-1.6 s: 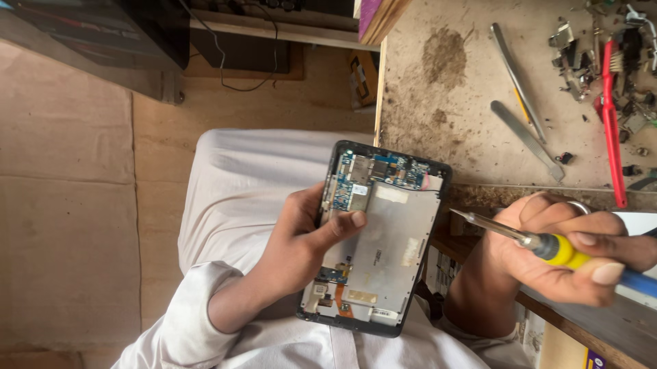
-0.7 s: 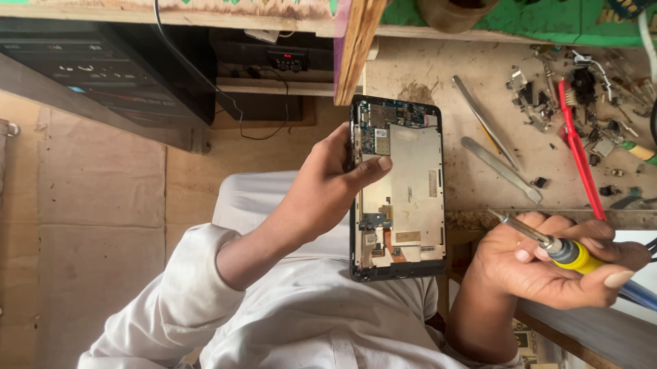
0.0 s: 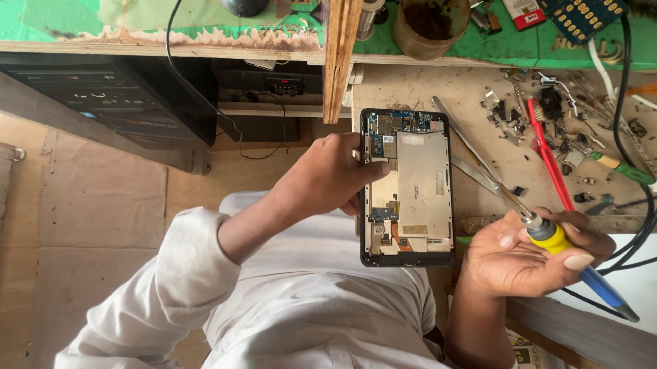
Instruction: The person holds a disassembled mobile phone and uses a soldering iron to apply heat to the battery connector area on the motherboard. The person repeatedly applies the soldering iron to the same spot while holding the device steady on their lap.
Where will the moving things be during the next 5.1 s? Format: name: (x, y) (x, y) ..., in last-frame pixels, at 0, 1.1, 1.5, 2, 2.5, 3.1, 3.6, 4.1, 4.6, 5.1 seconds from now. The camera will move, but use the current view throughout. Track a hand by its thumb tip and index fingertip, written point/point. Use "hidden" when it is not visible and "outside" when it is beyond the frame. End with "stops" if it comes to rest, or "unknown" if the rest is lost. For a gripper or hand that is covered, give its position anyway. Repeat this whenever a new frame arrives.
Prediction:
disassembled black-framed phone: (407, 187) (378, 180) (352, 169) (377, 142) stops
yellow and blue soldering iron: (551, 237) (520, 226) (494, 208) (472, 250) (428, 301) (464, 300) (507, 293) (507, 301) (504, 297) (520, 283)
left hand: (386, 166)/(372, 171) (355, 141)/(327, 167) (331, 133)/(287, 153) (293, 268)/(267, 268) (242, 354)/(236, 342) (245, 315)/(233, 316) (218, 230)/(195, 239) (218, 229)/(208, 243) (210, 239)/(211, 246) (213, 195)/(204, 203)
right hand: (590, 260)/(567, 231) (555, 250)/(536, 223) (522, 235)/(515, 213) (470, 282)/(494, 252) (412, 312)/(433, 307) (457, 317)/(478, 297) (514, 322)/(529, 292) (498, 317)/(525, 301) (488, 301)/(501, 294) (509, 299)/(536, 282)

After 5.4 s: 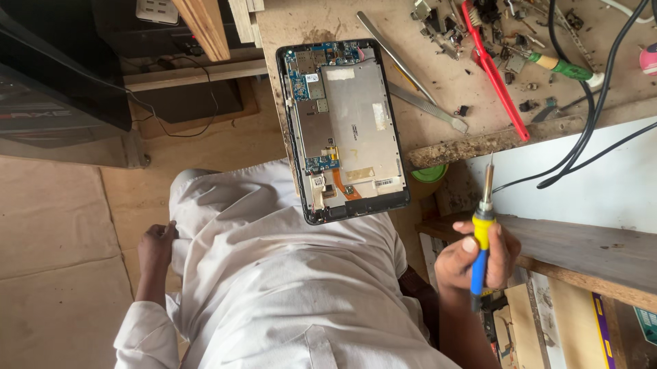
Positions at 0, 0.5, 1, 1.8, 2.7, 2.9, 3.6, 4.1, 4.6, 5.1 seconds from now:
disassembled black-framed phone: (343, 131) (343, 131) (343, 131) (343, 131) (343, 131) (343, 131) (363, 94) (379, 109) (402, 133) (359, 146)
yellow and blue soldering iron: (483, 227) (484, 238) (518, 223) (543, 173) (569, 187) (561, 167) (542, 160) (542, 119) (511, 61) (463, 86)
left hand: (180, 207)/(173, 220) (182, 212)/(167, 218) (196, 182)/(194, 183) (215, 177)/(214, 175) (294, 191)/(312, 197) (320, 186)/(336, 204) (355, 166)/(369, 181) (360, 197)/(364, 201) (349, 238)/(350, 238) (347, 166)/(354, 131)
right hand: (476, 237)/(496, 220) (475, 240)/(497, 234) (519, 247)/(545, 222) (515, 194)/(556, 171) (593, 207)/(579, 184) (586, 183)/(553, 178) (575, 182)/(543, 162) (571, 148)/(565, 106) (476, 80)/(521, 53) (437, 109)/(468, 82)

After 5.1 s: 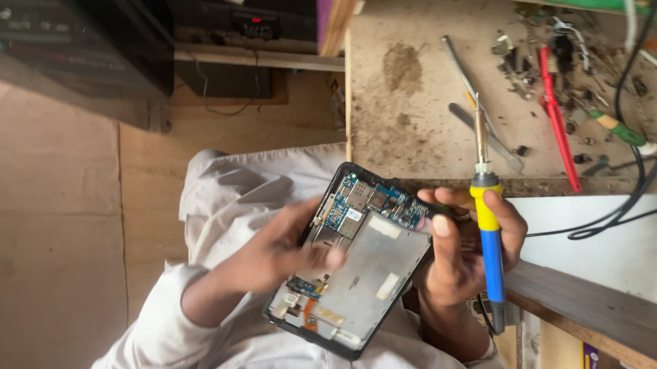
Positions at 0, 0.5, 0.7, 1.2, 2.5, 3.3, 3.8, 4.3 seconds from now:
disassembled black-framed phone: (356, 259) (370, 224) (382, 222) (397, 233) (409, 240) (406, 238) (411, 237) (402, 235)
yellow and blue soldering iron: (487, 201) (561, 189) (591, 202) (543, 243) (534, 247) (529, 244) (533, 245) (522, 240)
left hand: (340, 262)/(357, 210) (371, 204)/(377, 180) (383, 205)/(387, 188) (393, 213)/(392, 198) (404, 222)/(404, 203) (404, 220)/(401, 203) (407, 219)/(404, 204) (398, 216)/(397, 200)
right hand: (452, 217)/(492, 198) (560, 210)/(580, 176) (617, 221)/(613, 191) (576, 258)/(578, 236) (568, 268)/(566, 242) (563, 265)/(561, 240) (565, 269)/(564, 240) (553, 261)/(552, 236)

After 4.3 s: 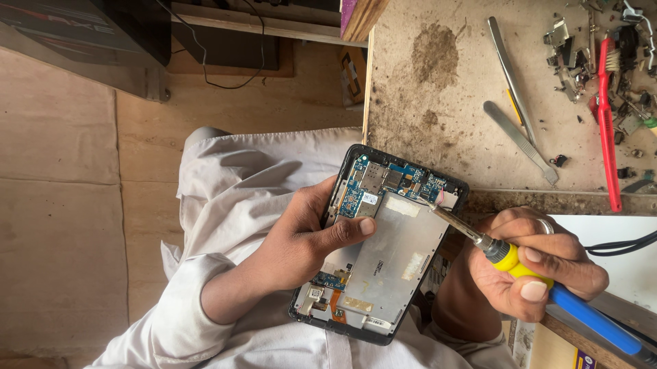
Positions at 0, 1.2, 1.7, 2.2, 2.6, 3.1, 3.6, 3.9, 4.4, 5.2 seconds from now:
disassembled black-framed phone: (379, 245) (384, 250) (380, 250) (382, 250) (384, 251) (382, 255) (382, 261) (380, 265) (376, 267) (374, 270)
yellow and blue soldering iron: (510, 259) (520, 265) (512, 265) (514, 267) (514, 268) (511, 272) (511, 278) (509, 282) (504, 283) (503, 285)
left hand: (374, 226)/(377, 206) (378, 231)/(382, 208) (377, 230)/(378, 213) (379, 231)/(380, 214) (378, 233)/(378, 214) (373, 237)/(374, 220) (376, 243)/(377, 225) (373, 247)/(375, 228) (369, 249)/(371, 230) (367, 251)/(370, 229)
right hand: (541, 288)/(544, 258) (551, 300)/(553, 264) (543, 297)/(547, 265) (544, 299)/(547, 267) (544, 298)/(548, 268) (539, 303)/(545, 273) (540, 310)/(548, 281) (537, 312)/(543, 281) (530, 314)/(536, 284) (530, 319)/(539, 287)

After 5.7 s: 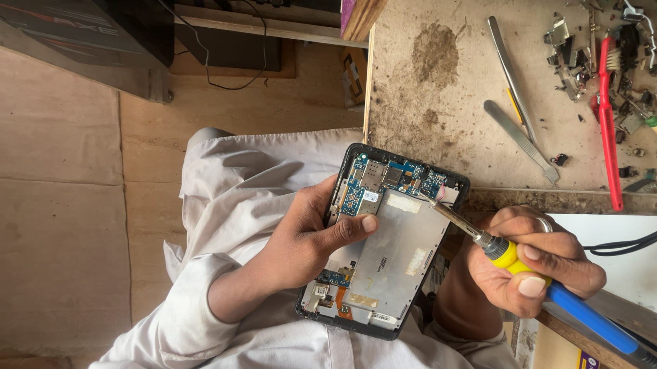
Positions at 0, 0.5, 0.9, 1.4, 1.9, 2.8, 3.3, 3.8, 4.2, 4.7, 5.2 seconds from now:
disassembled black-framed phone: (383, 241) (388, 245) (390, 247) (389, 251) (388, 251) (390, 253) stops
yellow and blue soldering iron: (509, 257) (515, 260) (515, 262) (515, 266) (514, 265) (516, 267) stops
left hand: (375, 222)/(378, 204) (381, 227)/(385, 206) (383, 230)/(386, 209) (382, 233)/(385, 211) (382, 231)/(382, 213) (382, 234)/(384, 216) (381, 233)/(384, 213) (385, 234)/(386, 215) stops
right hand: (533, 285)/(542, 258) (538, 287)/(550, 261) (540, 291)/(548, 263) (542, 295)/(551, 268) (538, 290)/(550, 264) (540, 294)/(551, 266) (540, 291)/(551, 265) (542, 292)/(553, 265) (541, 290)/(551, 265) (542, 292)/(552, 267) (543, 296)/(554, 269)

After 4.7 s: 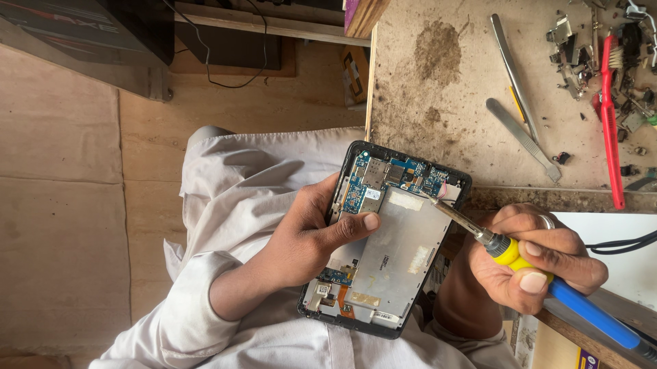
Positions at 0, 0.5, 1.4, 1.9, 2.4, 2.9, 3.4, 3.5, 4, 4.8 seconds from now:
yellow and blue soldering iron: (511, 254) (512, 255) (514, 257) (515, 254) (515, 255) (518, 257) (520, 259) (520, 259) (518, 255) (525, 251)
right hand: (535, 277)/(546, 253) (536, 281)/(547, 254) (536, 284)/(547, 258) (539, 282)/(552, 255) (538, 281)/(551, 254) (543, 283)/(552, 256) (548, 287)/(557, 257) (550, 290)/(557, 259) (546, 284)/(555, 254) (554, 279)/(562, 249)

